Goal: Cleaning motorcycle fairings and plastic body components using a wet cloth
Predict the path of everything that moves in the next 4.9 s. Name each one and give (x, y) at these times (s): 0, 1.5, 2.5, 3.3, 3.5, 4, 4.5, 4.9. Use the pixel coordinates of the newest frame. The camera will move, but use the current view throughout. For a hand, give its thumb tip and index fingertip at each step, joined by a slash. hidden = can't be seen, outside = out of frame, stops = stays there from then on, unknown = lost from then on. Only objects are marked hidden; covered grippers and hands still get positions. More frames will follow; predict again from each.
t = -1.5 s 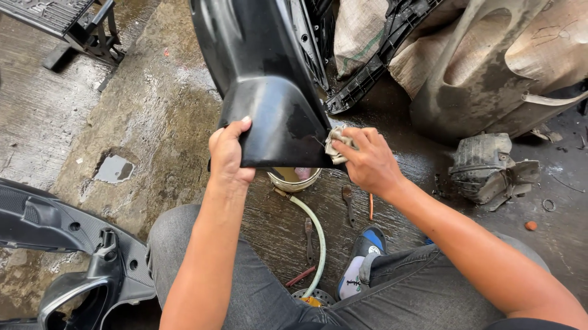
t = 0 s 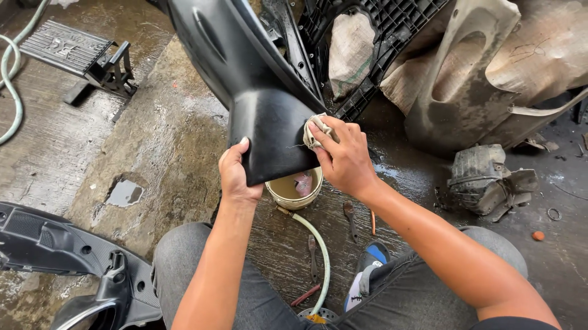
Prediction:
glossy black forked fairing: (248, 78) (230, 73) (245, 136) (289, 176) (293, 178) (294, 175) (295, 172) (297, 167)
beige cleaning cloth: (316, 131) (350, 140) (374, 162) (373, 112) (363, 99) (304, 132) (259, 153) (261, 179)
left hand: (246, 139)/(245, 145) (214, 139)/(225, 137) (175, 143)/(134, 127) (244, 178)/(241, 186) (251, 184)/(253, 187) (254, 187)/(258, 187) (247, 187)/(258, 177) (245, 187)/(254, 177)
right hand: (314, 147)/(308, 125) (339, 155)/(343, 127) (375, 142)/(375, 145) (369, 108)/(364, 106) (355, 94)/(351, 93) (305, 139)/(300, 124) (265, 166)/(260, 149) (272, 187)/(258, 177)

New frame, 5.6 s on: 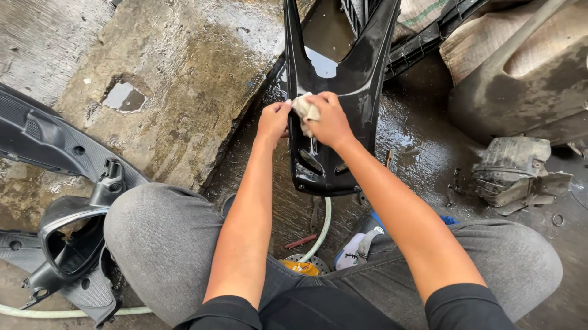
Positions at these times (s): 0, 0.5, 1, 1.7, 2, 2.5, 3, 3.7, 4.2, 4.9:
glossy black forked fairing: (340, 105) (329, 105) (328, 100) (327, 101) (328, 98) (330, 100) (338, 96) stops
beige cleaning cloth: (305, 111) (298, 140) (300, 152) (305, 169) (314, 181) (324, 175) (335, 178) (320, 165) (348, 150) (337, 164)
left hand: (291, 103)/(290, 108) (290, 104)/(289, 107) (289, 103)/(286, 105) (291, 102)/(286, 102) (291, 101)/(287, 101) (295, 100)/(288, 99) (304, 100)/(293, 90) (309, 101)/(294, 90) (311, 105)/(297, 91) (308, 97)/(300, 86)
right hand: (307, 123)/(307, 101) (310, 151)/(297, 143) (300, 167)/(298, 164) (307, 183)/(296, 166) (313, 193)/(304, 186) (325, 185)/(316, 170) (334, 189)/(329, 178) (321, 177)/(318, 155) (347, 162)/(352, 147) (334, 175)/(325, 162)

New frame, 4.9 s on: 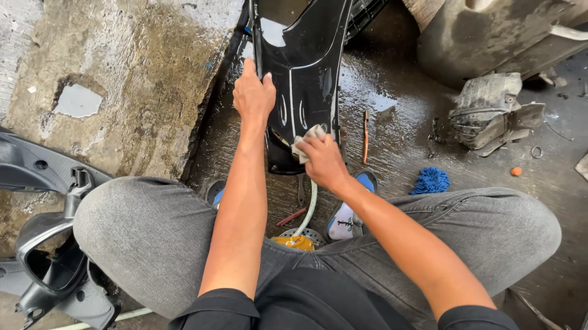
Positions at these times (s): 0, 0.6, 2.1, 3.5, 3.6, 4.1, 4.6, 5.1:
beige cleaning cloth: (310, 143) (323, 144) (288, 176) (291, 84) (289, 93) (282, 144) (264, 80) (268, 134)
left hand: (266, 78)/(254, 68) (265, 77)/(255, 71) (271, 76)/(264, 61) (251, 77)/(253, 75) (251, 77)/(253, 74) (249, 77)/(252, 76) (246, 81)/(253, 69) (244, 81)/(252, 73)
right hand: (308, 156)/(297, 144) (323, 162)/(322, 138) (296, 191)/(293, 164) (300, 98)/(282, 77) (299, 106)/(280, 85) (292, 146)/(274, 135) (275, 99)/(258, 71) (279, 139)/(264, 132)

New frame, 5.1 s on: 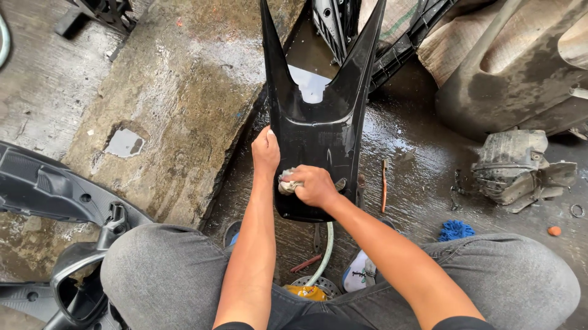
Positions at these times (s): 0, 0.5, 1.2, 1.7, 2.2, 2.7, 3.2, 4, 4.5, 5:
glossy black forked fairing: (315, 136) (315, 133) (314, 142) (320, 136) (319, 132) (321, 139) (311, 137) (281, 141) (277, 145) (283, 135)
beige cleaning cloth: (288, 182) (305, 146) (326, 133) (329, 170) (362, 106) (351, 159) (352, 154) (289, 124) (291, 125) (305, 112)
left hand: (270, 133)/(278, 126) (286, 133)/(277, 126) (293, 145)/(275, 126) (293, 141)/(277, 121) (291, 139)/(277, 121) (294, 141)/(281, 120) (290, 132)/(286, 105) (258, 139)/(261, 125) (257, 137)/(261, 125) (257, 134)/(266, 120)
right hand: (299, 186)/(285, 180) (312, 160)/(298, 143) (337, 143)/(321, 130) (330, 178)/(322, 175) (371, 118)/(358, 110) (358, 167)/(357, 168) (361, 157)/(339, 143) (292, 133)/(290, 111) (292, 133)/(287, 116) (300, 118)/(302, 117)

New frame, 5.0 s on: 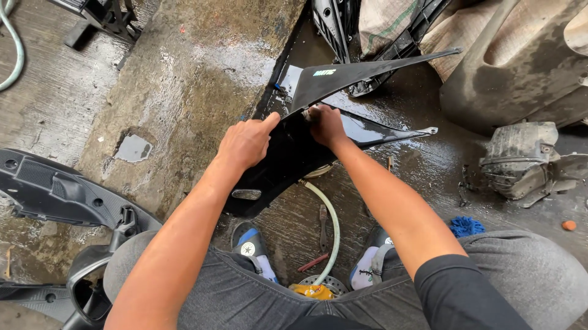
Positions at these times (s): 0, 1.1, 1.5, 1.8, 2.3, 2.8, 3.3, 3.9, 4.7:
glossy black forked fairing: (289, 138) (298, 135) (300, 137) (305, 144) (307, 147) (299, 142) (288, 142) (292, 138) (297, 137)
beige cleaning cloth: (311, 114) (329, 115) (325, 111) (343, 119) (374, 150) (413, 170) (305, 138) (350, 149) (336, 132)
left hand: (264, 138)/(273, 124) (269, 129)/(282, 116) (269, 130)/(277, 115) (274, 131)/(279, 119) (273, 129)/(280, 122) (273, 127)/(280, 120) (265, 125)/(272, 115) (270, 128)/(277, 121) (272, 127)/(280, 116)
right hand: (307, 120)/(309, 118) (314, 121)/(318, 117) (329, 120)/(328, 111) (344, 129)/(345, 122) (386, 153)/(371, 147) (428, 175)/(410, 168) (315, 152)/(298, 131) (356, 155)/(350, 152) (338, 141)/(329, 129)

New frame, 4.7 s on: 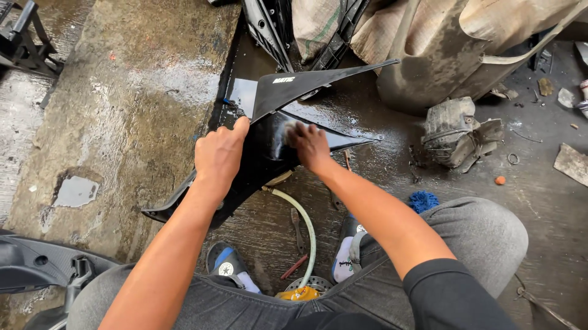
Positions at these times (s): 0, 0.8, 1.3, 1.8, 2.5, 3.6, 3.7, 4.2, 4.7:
glossy black forked fairing: (257, 147) (258, 159) (279, 107) (317, 128) (306, 131) (302, 123) stops
beige cleaning cloth: (294, 135) (402, 109) (321, 89) (327, 94) (324, 112) (249, 124) (245, 118) (247, 134) (237, 167)
left hand: (230, 141)/(236, 129) (223, 150)/(221, 125) (256, 126)/(227, 119) (257, 123)/(252, 129) (198, 173)/(200, 184) (193, 226)/(206, 210) (192, 225)/(205, 210) (195, 225)/(205, 207) (192, 222)/(204, 205)
right hand: (298, 144)/(287, 133) (416, 115)/(407, 84) (333, 92)/(333, 81) (337, 93)/(323, 78) (337, 111)/(322, 102) (265, 132)/(249, 113) (264, 122)/(238, 103) (260, 138)/(242, 131) (249, 176)/(230, 165)

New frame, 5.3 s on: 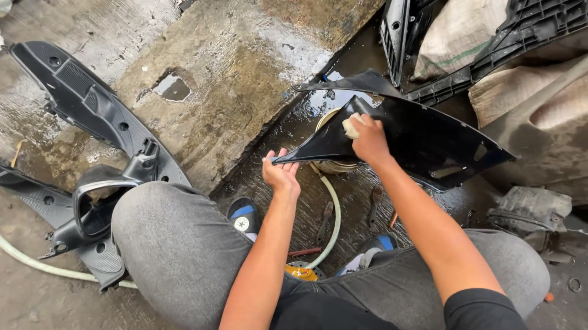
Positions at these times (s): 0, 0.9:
glossy black forked fairing: (395, 131) (406, 138)
beige cleaning cloth: (352, 126) (299, 156)
left hand: (261, 158)/(271, 149) (275, 145)/(290, 138)
right hand: (359, 138)/(352, 121) (308, 170)/(287, 153)

